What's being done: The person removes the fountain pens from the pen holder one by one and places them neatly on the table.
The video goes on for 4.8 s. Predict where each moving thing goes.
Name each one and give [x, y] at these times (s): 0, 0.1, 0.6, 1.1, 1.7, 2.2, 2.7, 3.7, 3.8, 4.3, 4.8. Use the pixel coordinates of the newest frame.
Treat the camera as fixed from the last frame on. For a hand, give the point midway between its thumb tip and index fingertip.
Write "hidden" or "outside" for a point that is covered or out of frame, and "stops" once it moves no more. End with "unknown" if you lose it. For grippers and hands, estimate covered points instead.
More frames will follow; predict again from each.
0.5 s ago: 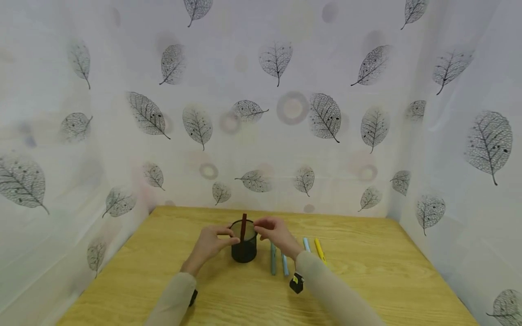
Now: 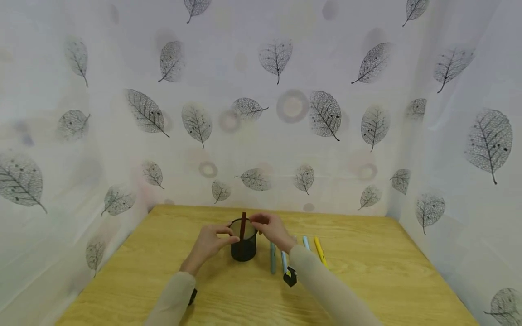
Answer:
dark red fountain pen: [242, 230] [242, 230] [242, 230] [242, 230] [243, 230] [244, 230] [244, 231] [250, 224] [249, 221] [254, 215] [267, 211]
right hand: [250, 221] [249, 221] [249, 216] [246, 214] [243, 215] [243, 217] [241, 218] [258, 206] [259, 205] [265, 202] [280, 196]

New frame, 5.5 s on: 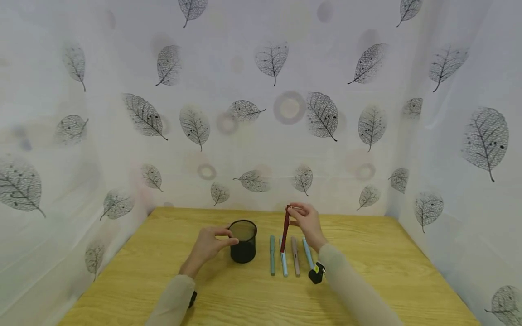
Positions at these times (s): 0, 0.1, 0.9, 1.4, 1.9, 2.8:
dark red fountain pen: [285, 229] [288, 232] [309, 240] [318, 242] [331, 248] [335, 258]
right hand: [289, 207] [289, 209] [307, 218] [315, 221] [325, 228] [326, 238]

